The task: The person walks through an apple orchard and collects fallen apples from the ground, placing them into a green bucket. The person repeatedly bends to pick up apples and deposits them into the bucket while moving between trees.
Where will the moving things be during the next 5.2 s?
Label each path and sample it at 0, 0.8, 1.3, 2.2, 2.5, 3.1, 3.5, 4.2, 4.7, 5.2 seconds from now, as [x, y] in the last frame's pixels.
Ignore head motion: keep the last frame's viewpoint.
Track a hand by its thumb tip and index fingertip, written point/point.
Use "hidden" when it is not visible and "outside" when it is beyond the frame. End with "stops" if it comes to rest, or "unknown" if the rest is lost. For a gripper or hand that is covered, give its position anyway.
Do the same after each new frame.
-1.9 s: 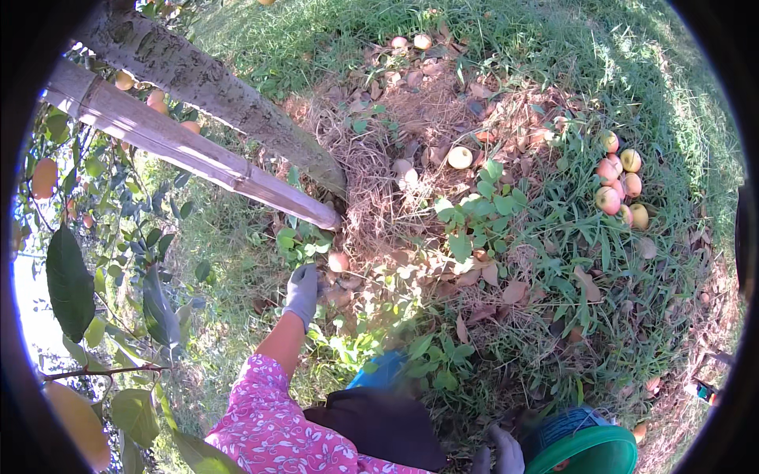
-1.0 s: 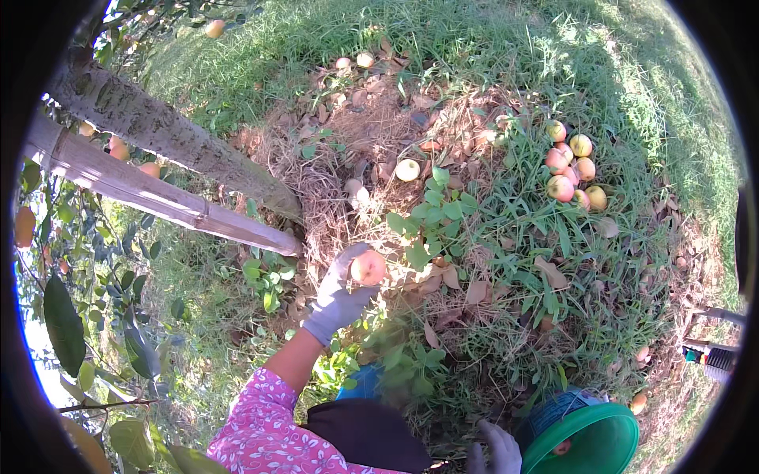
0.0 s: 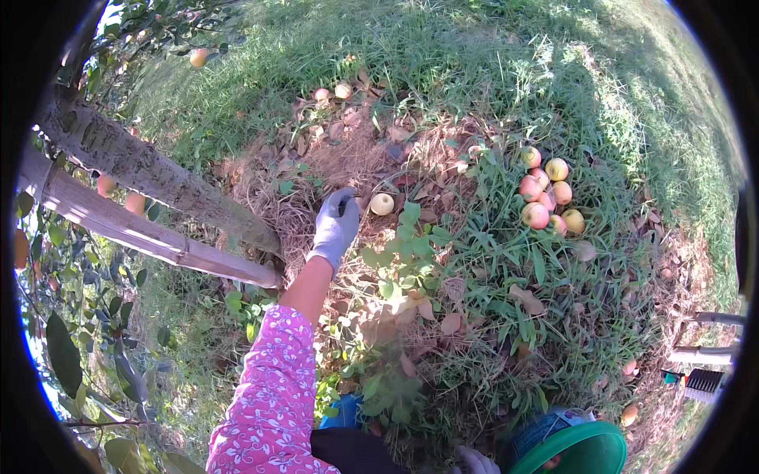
green plastic bucket: [567, 448] [567, 448] outside [548, 464] [549, 465] [550, 460] [550, 461] outside outside outside
pale yellow apple: [382, 204] [433, 259] hidden hidden hidden hidden hidden hidden hidden hidden
large red-orange apple: [629, 415] [629, 415] [629, 415] [629, 415] [631, 393] [634, 370] [622, 395] hidden outside [638, 428]
left hand: [353, 199]/[351, 188] [408, 233]/[451, 240] [551, 466]/[602, 442] [557, 428]/[580, 398] [553, 431]/[576, 400] [552, 433]/[571, 403] [551, 433]/[569, 404] [577, 440]/[618, 416] outside/[627, 454] [610, 431]/[638, 380]
right hand: [454, 470]/[464, 446] outside/[479, 468] outside [615, 408]/[632, 396] [615, 392]/[627, 379] [615, 364]/[628, 359] [625, 371]/[636, 362] unknown

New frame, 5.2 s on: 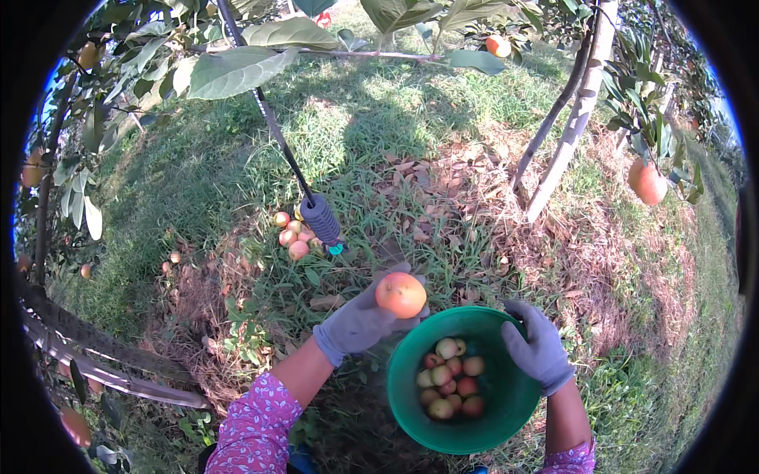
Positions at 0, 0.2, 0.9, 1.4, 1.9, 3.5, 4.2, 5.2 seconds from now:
green plastic bucket: [465, 379] [458, 380] [455, 370] [466, 376] [463, 364] [157, 295] [157, 288] [151, 298]
large red-orange apple: [401, 295] [377, 281] hidden hidden hidden [317, 226] stops
left hand: [391, 319]/[406, 270] [362, 289]/[385, 269] [330, 240]/[334, 237] [408, 370]/[403, 335] [417, 359]/[403, 338] [130, 308]/[135, 320] [159, 269]/[159, 272] [158, 293]/[152, 291]
right hand: [507, 329]/[513, 303] [502, 332]/[506, 307] [508, 334]/[511, 310] [501, 329]/[507, 308] [516, 330]/[517, 311] [325, 344]/[320, 318] [386, 340]/[381, 326] [175, 233]/[175, 244]

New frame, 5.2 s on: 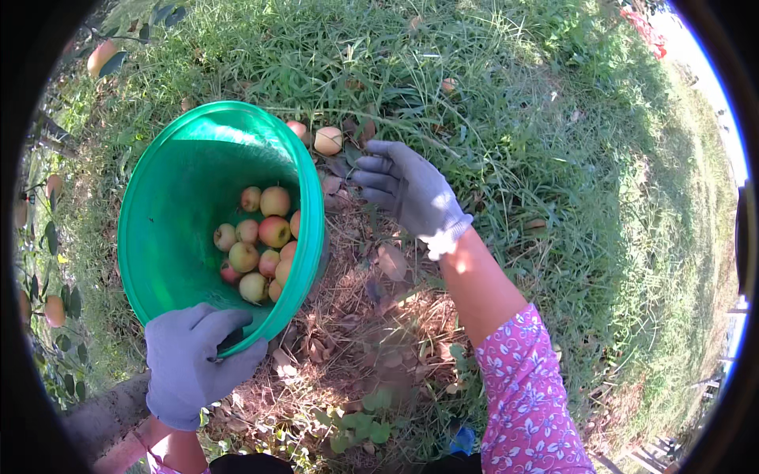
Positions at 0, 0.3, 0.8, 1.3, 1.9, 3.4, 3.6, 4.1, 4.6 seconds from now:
green plastic bucket: [225, 228] [223, 234] [223, 234] [225, 232] [221, 231] [227, 240] [241, 227] [268, 159] outside
pale peach apple: [328, 140] [334, 137] [333, 143] [328, 143] [355, 97] hidden hidden hidden hidden
red and green apple: [296, 133] [296, 133] [296, 133] [320, 115] [259, 231] hidden hidden hidden hidden
left hand: [259, 341]/[242, 322] [263, 345]/[242, 325] [273, 349]/[245, 326] [278, 347]/[248, 323] [275, 341]/[245, 325] [224, 342]/[212, 324] [251, 354]/[244, 331] [249, 218]/[214, 198] outside
right hand: [390, 140]/[367, 149] [319, 136]/[332, 122] [325, 115]/[315, 126] [314, 101]/[308, 124] [382, 47]/[329, 54] [569, 279]/[569, 271] [526, 227]/[542, 200] [496, 239]/[509, 215] [495, 245]/[504, 228]

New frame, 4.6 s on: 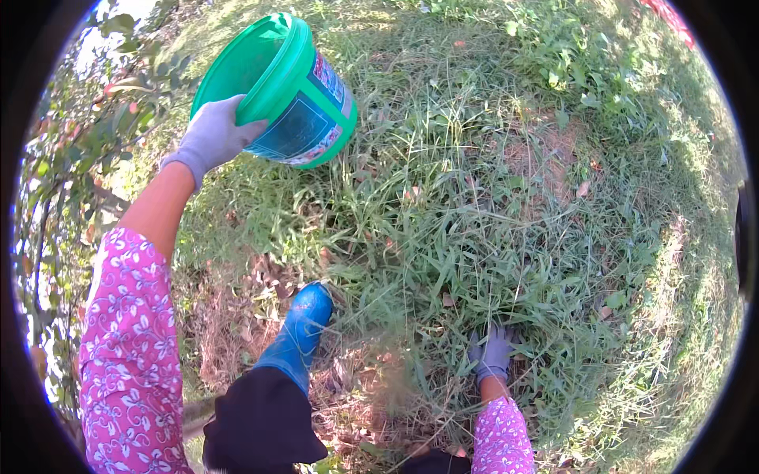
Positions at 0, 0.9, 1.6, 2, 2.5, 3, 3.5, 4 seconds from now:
green plastic bucket: [277, 92] [331, 89] stops
red and yellow apple: [413, 194] [413, 194] [413, 194] [410, 207] [401, 164] [401, 174] [432, 216] [513, 419]
red and yellow apple with stem: [418, 193] [418, 193] [418, 193] [409, 245] [450, 261] [459, 266] [459, 271] [522, 450]
left hand: [262, 125]/[247, 107] [341, 118]/[330, 119] [332, 97]/[334, 87] [406, 213]/[423, 202] [401, 173]/[409, 161] [387, 155]/[417, 180] [419, 224]/[440, 204] [417, 243]/[452, 232]
right hand: [472, 341]/[488, 322] [410, 234]/[385, 257] [395, 264]/[413, 261] [402, 257]/[423, 253] [476, 272]/[438, 252] [486, 279]/[448, 255] [499, 300]/[460, 247] outside/[529, 429]

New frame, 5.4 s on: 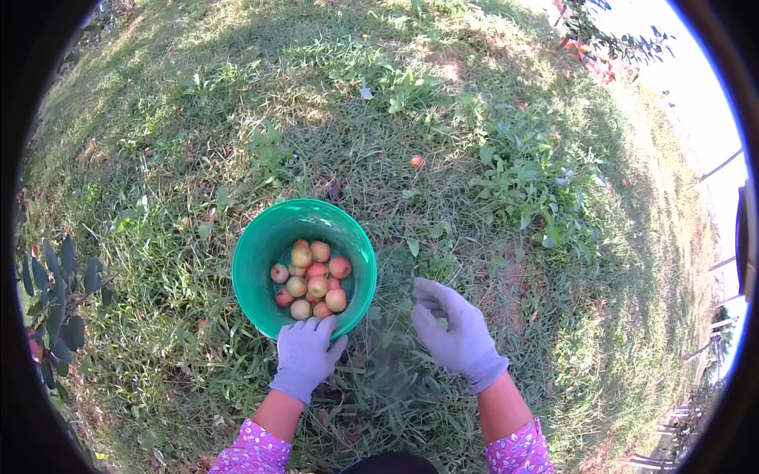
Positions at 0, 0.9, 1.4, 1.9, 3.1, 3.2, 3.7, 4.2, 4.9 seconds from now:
green plastic bucket: [305, 270] [282, 303] [294, 318] [316, 277] [239, 126] [215, 122] [176, 141] [184, 149] [199, 143]
small orange-yellow apple: [416, 161] [416, 161] [413, 180] [360, 239] hidden hidden hidden hidden hidden
yellow-orange apple: hidden hidden hidden [202, 324] [202, 324] [202, 324] [177, 260] [160, 184] [173, 167]
left hand: [344, 340]/[332, 322] [226, 309]/[212, 303] [234, 336]/[216, 334] [265, 311]/[246, 301] [199, 320]/[203, 320] [211, 331]/[212, 330] [280, 369]/[277, 375] [157, 174]/[156, 196] [204, 228]/[209, 252]
right hand: [415, 315]/[422, 281] [406, 156]/[405, 154] [409, 184]/[419, 174] [386, 233]/[368, 195] [265, 110]/[268, 114] [230, 102]/[235, 110] [187, 129]/[193, 136] [196, 139]/[207, 148] [190, 101]/[195, 101]

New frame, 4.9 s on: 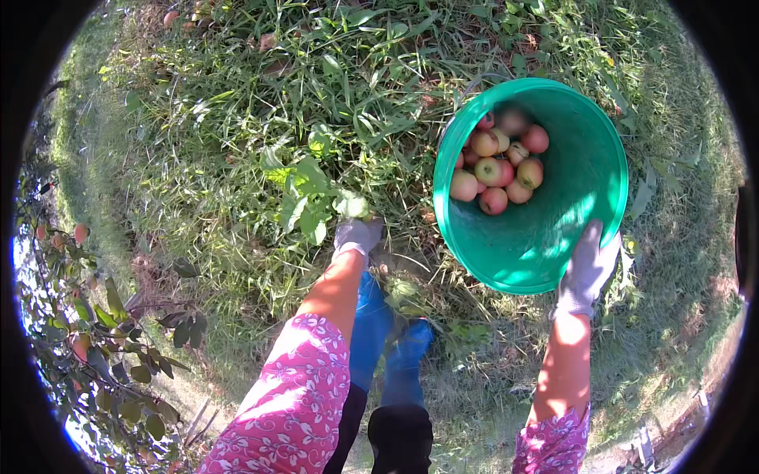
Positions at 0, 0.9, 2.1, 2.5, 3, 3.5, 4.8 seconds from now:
green plastic bucket: [530, 186] [516, 211] [641, 174] [638, 190] [597, 33] outside outside
yellow apple with red blush: hidden hidden hidden hidden [247, 181] [263, 178] outside
left hand: [383, 219]/[358, 219] [474, 211]/[430, 151] [630, 155]/[609, 118] [358, 102]/[348, 82] [316, 221]/[284, 203] [243, 173]/[243, 174] [175, 5]/outside
right hand: [599, 220]/[602, 213] [583, 240]/[579, 237] [669, 222]/[661, 224] [680, 239]/[676, 230] unknown

